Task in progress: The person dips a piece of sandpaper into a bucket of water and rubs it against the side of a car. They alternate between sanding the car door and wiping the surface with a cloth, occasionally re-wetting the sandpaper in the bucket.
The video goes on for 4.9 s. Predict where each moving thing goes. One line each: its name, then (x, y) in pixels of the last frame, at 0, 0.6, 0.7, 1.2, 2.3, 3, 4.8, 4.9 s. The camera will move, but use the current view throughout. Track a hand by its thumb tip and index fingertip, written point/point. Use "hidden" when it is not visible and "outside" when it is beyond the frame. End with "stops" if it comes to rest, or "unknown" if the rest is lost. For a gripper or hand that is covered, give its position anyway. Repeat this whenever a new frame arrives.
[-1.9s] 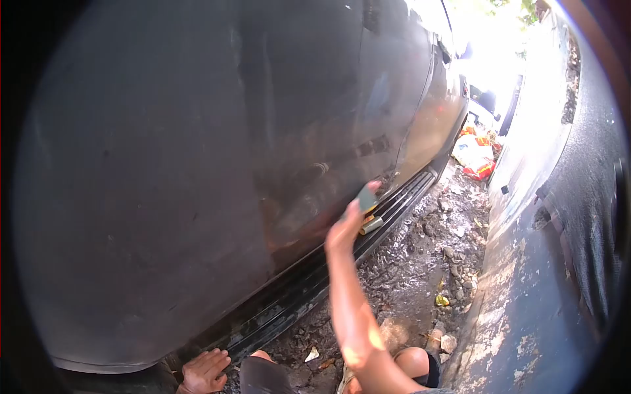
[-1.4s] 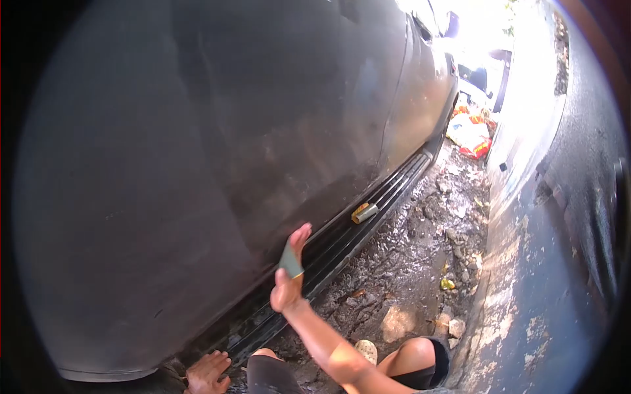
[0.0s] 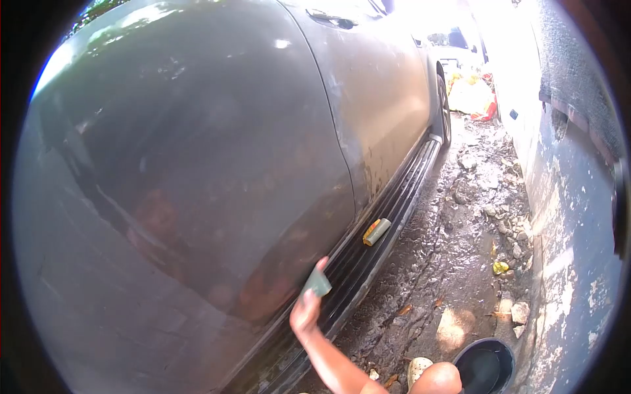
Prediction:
gray-green sandpaper sheet: (317, 285) (351, 239) (327, 270) (336, 256) (301, 297) (304, 289) hidden hidden
right hand: (310, 285)/(323, 257) (345, 238)/(342, 224) (323, 266)/(330, 245) (347, 241)/(349, 224) (290, 298)/(309, 272) (296, 293)/(316, 263) unknown

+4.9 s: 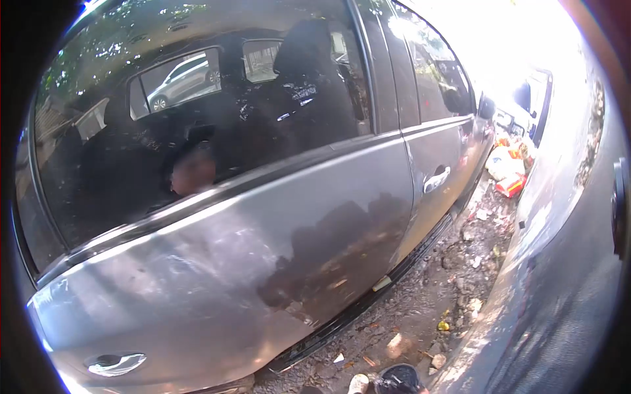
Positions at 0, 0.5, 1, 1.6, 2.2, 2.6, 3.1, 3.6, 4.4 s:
gray-green sandpaper sheet: hidden (366, 377) (411, 393) (386, 379) outside outside outside outside (209, 297)
dark cloth: hidden (342, 372) (302, 388) (209, 264) (379, 200) (389, 250) (386, 264) (361, 301) (129, 227)
left hand: (296, 392)/(294, 383) (331, 344)/(354, 355) (302, 363)/(309, 369) (235, 300)/(196, 258) (394, 209)/(421, 183) (387, 263)/(393, 257) (377, 280)/(392, 270) (353, 308)/(356, 303) (132, 232)/(130, 225)
right hand: (417, 377)/(408, 374) (371, 366)/(354, 372) (417, 380)/(410, 381) (392, 373)/(388, 371) outside outside outside outside (217, 298)/(230, 268)

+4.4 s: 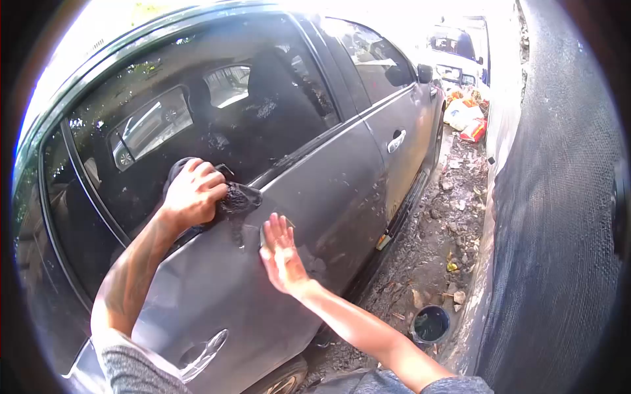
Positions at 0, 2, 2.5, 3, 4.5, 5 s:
gray-green sandpaper sheet: (271, 236) (313, 174) (284, 209) (263, 220) (276, 215) (276, 199)
dark cloth: (215, 195) (210, 192) (210, 188) (207, 188) (184, 212) (213, 195)
left hand: (216, 199)/(216, 193) (220, 198)/(230, 188) (226, 201)/(219, 200) (225, 204)/(219, 200) (177, 207)/(174, 202) (216, 203)/(208, 201)
right hand: (277, 236)/(283, 209) (295, 192)/(304, 166) (279, 228)/(282, 196) (272, 219)/(275, 191) (272, 224)/(278, 193) (271, 210)/(278, 181)

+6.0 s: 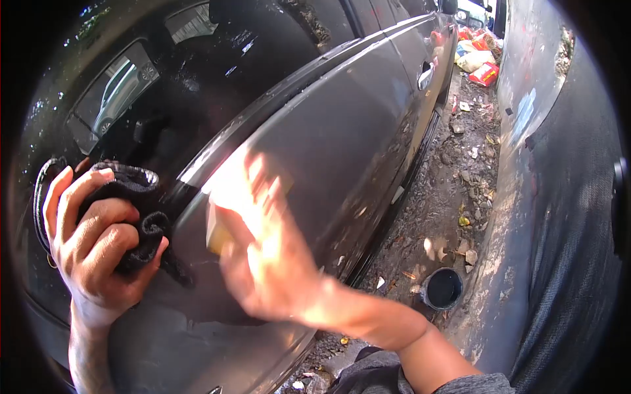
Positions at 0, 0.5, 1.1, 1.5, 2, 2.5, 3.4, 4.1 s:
gray-green sandpaper sheet: (235, 219) (232, 250) (314, 134) (279, 193) (301, 157) (295, 171) (303, 137) (294, 185)
dark cloth: (118, 217) (112, 225) (115, 233) (112, 234) (114, 227) (107, 223) (102, 230) (123, 221)
left hand: (148, 238)/(125, 242) (147, 245)/(120, 253) (142, 249)/(118, 261) (143, 250)/(121, 262) (143, 250)/(118, 262) (149, 253)/(122, 259) (152, 254)/(127, 263) (191, 244)/(145, 229)
right hand: (235, 246)/(240, 179) (233, 273)/(226, 196) (266, 215)/(273, 144) (276, 233)/(272, 169) (298, 199)/(287, 142) (298, 209)/(294, 152) (288, 187)/(292, 120) (287, 226)/(295, 171)

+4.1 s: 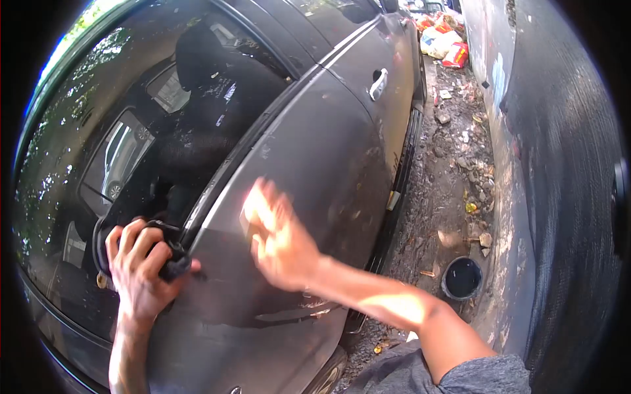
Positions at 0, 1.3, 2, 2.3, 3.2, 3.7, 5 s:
gray-green sandpaper sheet: (256, 215) (282, 161) (272, 230) (275, 234) (275, 232) (305, 164) (287, 196)
dark cloth: (153, 249) (140, 267) (144, 267) (140, 265) (143, 266) stops
left hand: (192, 259)/(165, 252) (167, 274)/(151, 281) stops
right hand: (258, 244)/(255, 206) (262, 197)/(268, 155) (272, 240)/(267, 200) (273, 244)/(265, 213) (276, 242)/(266, 204) (299, 188)/(305, 155) (289, 219)/(286, 180)

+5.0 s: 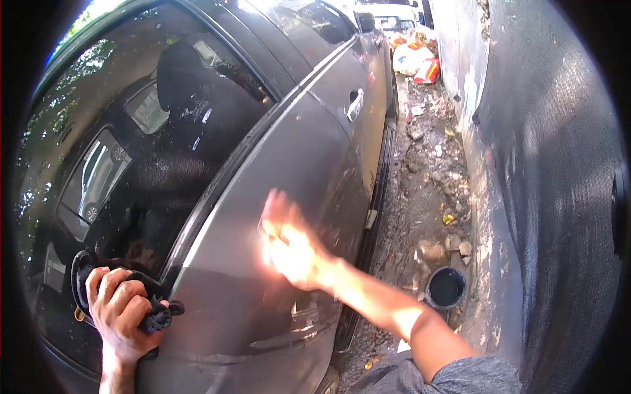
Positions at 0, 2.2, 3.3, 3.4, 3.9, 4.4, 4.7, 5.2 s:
gray-green sandpaper sheet: (272, 221) (274, 277) (345, 293) (341, 290) (274, 224) (277, 228) (266, 230) (358, 214)
dark cloth: (133, 293) (157, 243) (186, 295) (179, 296) (146, 290) (159, 286) (159, 281) (155, 286)
left hand: (157, 301)/(142, 309) (190, 245)/(181, 239) (228, 306)/(220, 296) (220, 306)/(212, 297) (169, 291)/(155, 287) (179, 295)/(163, 285) (181, 293)/(165, 283) (163, 284)/(151, 276)
right hand: (275, 244)/(270, 204) (277, 278)/(277, 244) (367, 292)/(341, 267) (357, 290)/(336, 264) (269, 240)/(262, 216) (288, 221)/(277, 196) (271, 250)/(260, 212) (368, 220)/(357, 197)

